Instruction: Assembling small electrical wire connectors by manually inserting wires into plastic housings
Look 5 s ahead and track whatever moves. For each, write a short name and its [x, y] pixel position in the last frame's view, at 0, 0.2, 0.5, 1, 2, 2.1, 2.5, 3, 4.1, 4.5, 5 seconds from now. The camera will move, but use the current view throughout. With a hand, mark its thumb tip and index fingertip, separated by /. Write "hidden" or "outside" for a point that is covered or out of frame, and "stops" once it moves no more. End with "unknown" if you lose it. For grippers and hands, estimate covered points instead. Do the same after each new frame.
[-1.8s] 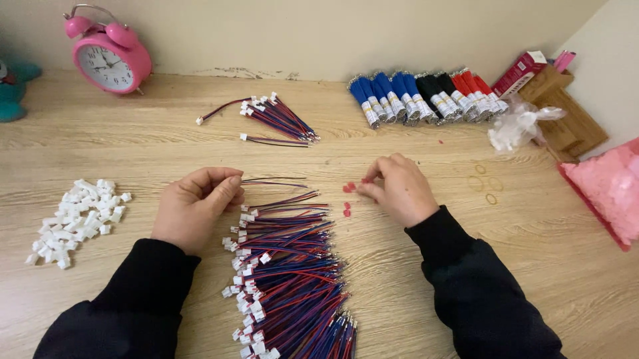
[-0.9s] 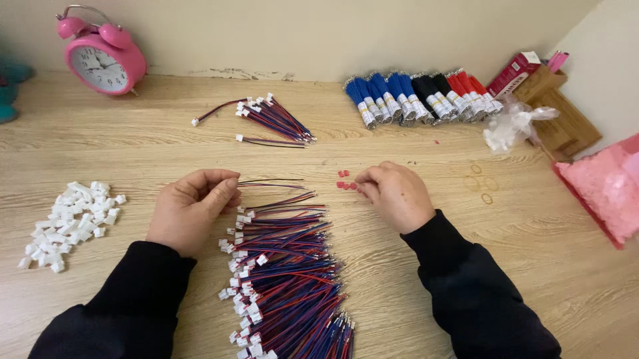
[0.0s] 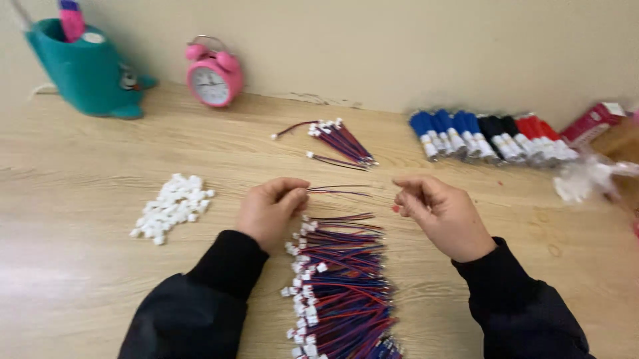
red and blue wire lead with white connector: [333, 188] [328, 190] [315, 187] [320, 190] [323, 198] [323, 198] [324, 197] [343, 154] hidden hidden hidden
red and blue wire lead with white connector: [336, 162] [336, 162] [336, 162] [336, 162] [336, 162] [336, 162] [336, 162] [329, 159] [330, 192] stops
small red plastic clip: [396, 182] [348, 186] [316, 186] [309, 190] [313, 197] hidden hidden hidden hidden hidden hidden
small red plastic clip: hidden hidden hidden hidden hidden hidden hidden hidden [401, 200] [401, 199] [399, 177]
left hand: [304, 193]/[308, 186] [303, 192]/[307, 185] [300, 189]/[298, 175] [301, 190]/[299, 174] [308, 198]/[302, 172] [309, 200]/[304, 173] [313, 201]/[308, 174] [310, 205]/[316, 193] [298, 190]/[300, 179] stops
right hand: [402, 200]/[394, 183] [355, 191]/[347, 182] [314, 195]/[311, 180] [311, 192]/[311, 185] [316, 198]/[307, 193] [315, 199]/[307, 193] [312, 199]/[308, 193] [330, 164]/[336, 157] [404, 210]/[404, 205] [402, 201]/[399, 197] [399, 184]/[400, 180]

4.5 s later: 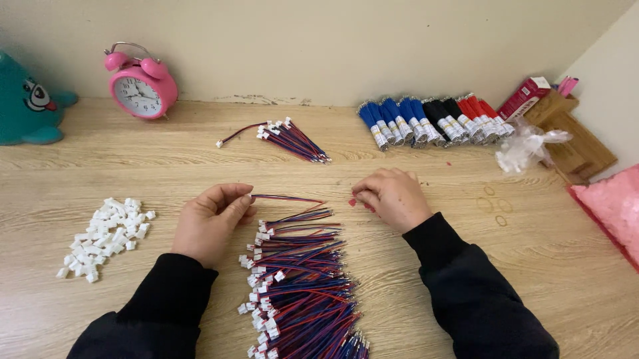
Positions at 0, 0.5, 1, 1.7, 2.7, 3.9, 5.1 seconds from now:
red and blue wire lead with white connector: [285, 197] [282, 200] [262, 190] [271, 198] [275, 196] [278, 196] [282, 150]
small red plastic clip: [355, 193] [349, 173] [258, 191] [250, 198] [252, 197] hidden hidden
left hand: [249, 199]/[251, 191] [248, 199]/[249, 189] [246, 195]/[238, 176] [249, 197]/[242, 178] [250, 199]/[242, 179] [263, 207]/[261, 188] [246, 188]/[247, 178]
right hand: [357, 195]/[353, 192] [349, 180]/[350, 176] [259, 196]/[252, 179] [251, 202]/[246, 197] [251, 202]/[249, 193] [265, 201]/[263, 199] [271, 184]/[276, 180]

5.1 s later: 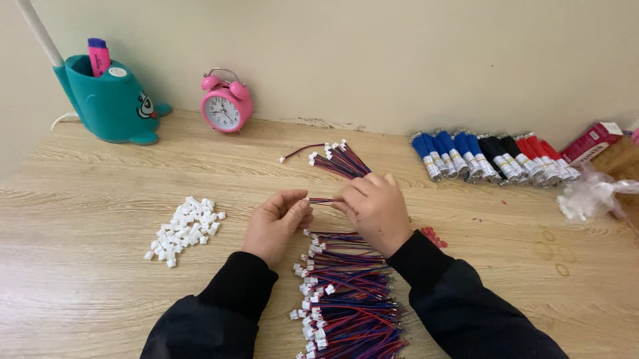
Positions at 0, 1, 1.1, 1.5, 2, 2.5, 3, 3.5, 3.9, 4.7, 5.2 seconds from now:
red and blue wire lead with white connector: [332, 200] [340, 209] [339, 208] [342, 211] [339, 209] [329, 207] [329, 208] [331, 211] [333, 215] stops
small red plastic clip: hidden [410, 218] [410, 218] [408, 219] [367, 204] [325, 207] [323, 209] [317, 210] hidden hidden hidden
left hand: [306, 202]/[306, 194] [307, 209]/[315, 201] [306, 207]/[315, 200] [313, 208]/[316, 205] [307, 209]/[310, 199] [305, 206]/[309, 198] [308, 207]/[312, 200] [310, 210]/[305, 192] [314, 212]/[307, 190] [314, 213]/[309, 189] [317, 217]/[313, 193]
right hand: [332, 202]/[338, 199] [422, 216]/[416, 213] [418, 215]/[415, 212] [409, 219]/[410, 215] [368, 205]/[367, 187] [322, 216]/[321, 200] [322, 218]/[321, 203] [317, 214]/[316, 209] [316, 215]/[308, 209] [315, 216]/[314, 208] [318, 217]/[315, 211]

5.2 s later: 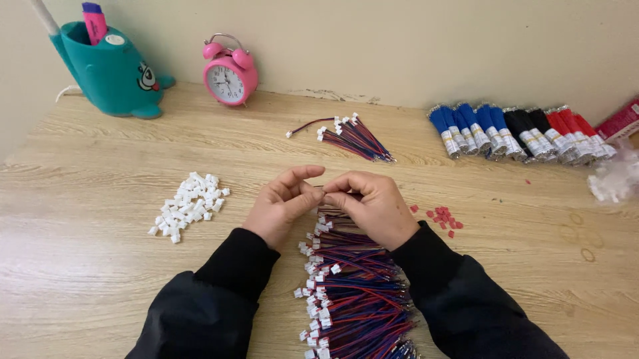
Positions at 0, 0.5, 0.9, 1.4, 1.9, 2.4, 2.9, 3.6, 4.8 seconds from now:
red and blue wire lead with white connector: [341, 193] [333, 187] [339, 172] [363, 190] [357, 192] [350, 197] [340, 174] [337, 182] [338, 183]
small red plastic clip: hidden hidden hidden hidden [431, 182] [414, 172] [329, 173] [318, 181] [318, 181]
left hand: [323, 195]/[320, 170] [311, 195]/[307, 176] [313, 187]/[309, 179] [327, 199]/[330, 191] [324, 196]/[326, 187] [324, 191]/[323, 180] [316, 178]/[318, 166] [311, 173]/[315, 176] [308, 176]/[307, 165]
right hand: [324, 195]/[321, 189] [359, 184]/[349, 182] [426, 210]/[427, 206] [420, 212]/[420, 207] [433, 187]/[424, 177] [417, 180]/[414, 165] [326, 177]/[324, 169] [317, 182]/[313, 175] [310, 183]/[314, 173]

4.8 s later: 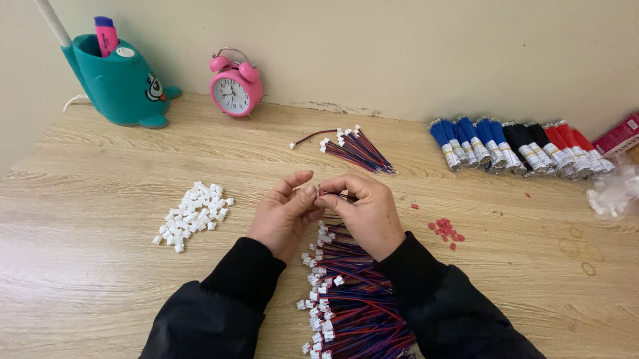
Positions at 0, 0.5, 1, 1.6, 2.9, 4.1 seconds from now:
red and blue wire lead with white connector: [340, 195] [341, 198] [341, 198] [352, 162] stops
left hand: [310, 189]/[310, 177] [309, 190]/[306, 176] [316, 192]/[314, 175] [322, 202]/[330, 193] [309, 187]/[311, 179] [311, 191]/[314, 182]
right hand: [313, 196]/[317, 186] [319, 201]/[317, 190] [324, 202]/[320, 193] [358, 168]/[355, 158] [450, 173]/[442, 202] [462, 196]/[442, 166]

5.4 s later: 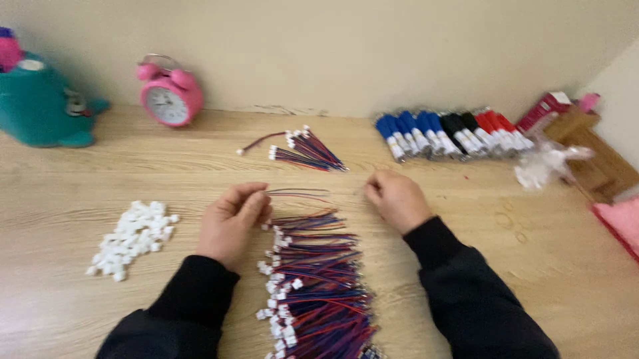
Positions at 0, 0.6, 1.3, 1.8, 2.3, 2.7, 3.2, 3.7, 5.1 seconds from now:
left hand: [262, 195]/[265, 187] [266, 196]/[266, 188] [265, 196]/[262, 186] [264, 197]/[258, 183] [265, 198]/[259, 182] [264, 200]/[258, 182] [272, 203]/[268, 178] [273, 201]/[267, 180] [266, 193]/[267, 184]
right hand: [366, 187]/[369, 185] [275, 194]/[275, 183] [275, 196]/[272, 190] [269, 203]/[263, 191] [269, 204]/[267, 191] [268, 205]/[265, 195] [273, 206]/[270, 199] [275, 200]/[271, 193] [299, 183]/[302, 179]

